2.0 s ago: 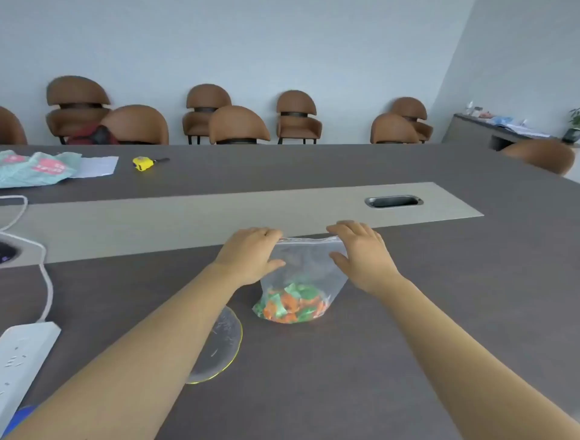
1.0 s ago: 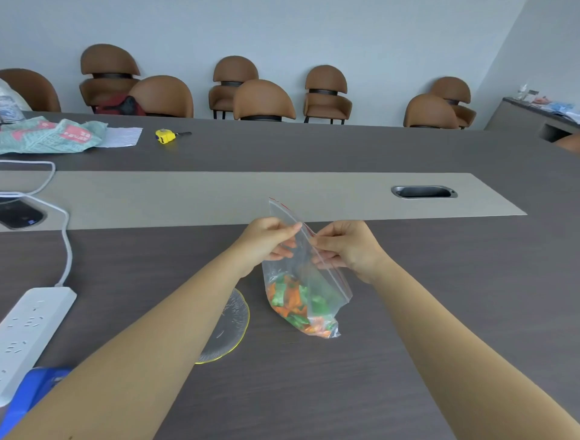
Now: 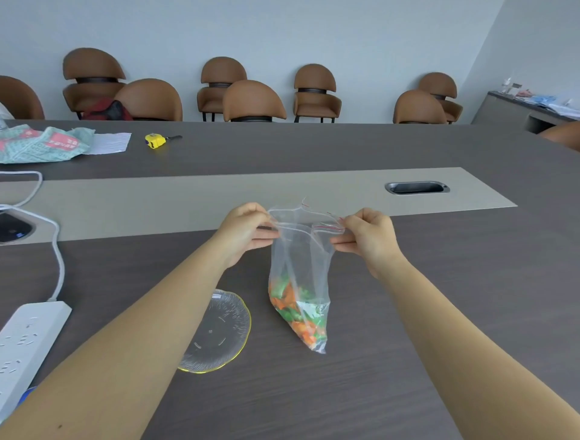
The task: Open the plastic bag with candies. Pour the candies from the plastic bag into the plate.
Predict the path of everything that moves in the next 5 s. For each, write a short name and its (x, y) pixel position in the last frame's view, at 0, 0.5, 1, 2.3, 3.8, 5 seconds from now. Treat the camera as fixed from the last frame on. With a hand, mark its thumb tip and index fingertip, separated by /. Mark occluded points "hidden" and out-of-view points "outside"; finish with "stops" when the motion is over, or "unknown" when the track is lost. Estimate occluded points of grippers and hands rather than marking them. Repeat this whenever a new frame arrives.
clear plastic zip bag: (301, 272) (297, 256) (291, 278) (252, 338) (205, 356) (196, 329)
orange and green wrapped candies: (300, 312) (289, 297) (288, 313) (255, 388) (212, 393) (210, 344)
left hand: (268, 217)/(269, 219) (268, 219)/(270, 214) (284, 247)/(293, 252) (224, 310)/(220, 333) (175, 375)/(185, 381) (170, 362)/(187, 342)
right hand: (343, 220)/(350, 226) (345, 212)/(349, 218) (316, 214)/(319, 221) (287, 296)/(293, 313) (233, 354)/(239, 365) (233, 359)/(223, 349)

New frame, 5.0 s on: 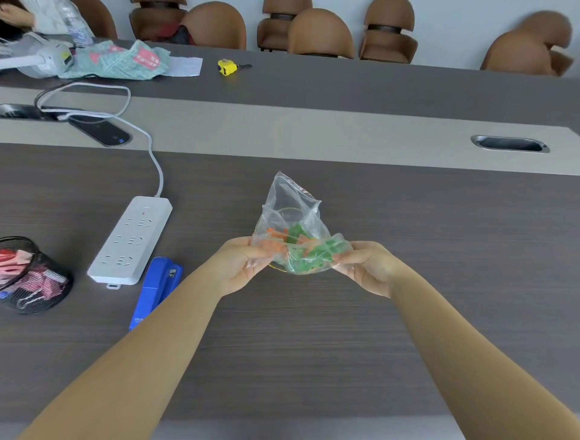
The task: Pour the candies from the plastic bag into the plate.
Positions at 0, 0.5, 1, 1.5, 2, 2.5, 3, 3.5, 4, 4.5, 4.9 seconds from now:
clear plastic zip bag: (296, 231) (294, 230) (296, 227) (299, 226) (301, 220) (300, 217) (299, 210) (298, 202) (298, 183) (381, 180) (405, 246)
orange and green wrapped candies: (303, 249) (296, 251) (299, 251) (300, 248) (293, 243) (293, 240) (292, 238) (292, 241) stops
left hand: (274, 254)/(286, 242) (266, 249)/(270, 250) (271, 228)/(269, 233) (270, 231)/(271, 226) (268, 205)/(268, 206) (267, 191)/(265, 195) (265, 173)/(254, 181) (266, 157)/(251, 165) (268, 144)/(258, 149) (346, 185)/(342, 168) (389, 284)/(380, 251)
right hand: (331, 262)/(318, 255) (340, 240)/(334, 246) (330, 245)/(337, 239) (333, 227)/(333, 228) (338, 211)/(347, 214) (338, 200)/(348, 201) (340, 184)/(347, 186) (346, 176)/(352, 175) (350, 161)/(354, 157) (433, 182)/(439, 161) (465, 283)/(447, 259)

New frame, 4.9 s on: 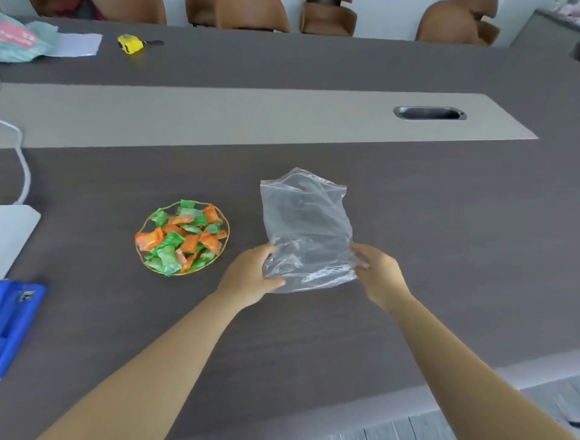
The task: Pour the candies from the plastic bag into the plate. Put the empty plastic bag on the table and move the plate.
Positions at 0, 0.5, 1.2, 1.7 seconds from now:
clear plastic zip bag: (308, 231) (326, 227) stops
orange and green wrapped candies: (181, 238) (181, 238) (182, 236) (196, 171)
gold-rimmed glass plate: (183, 239) (183, 239) (185, 237) (197, 172)
left hand: (286, 275)/(280, 240) (291, 277)/(271, 230) (168, 269)/(140, 227) (187, 196)/(160, 167)
right hand: (361, 264)/(348, 240) (352, 266)/(357, 227) (196, 262)/(224, 219) (213, 190)/(232, 167)

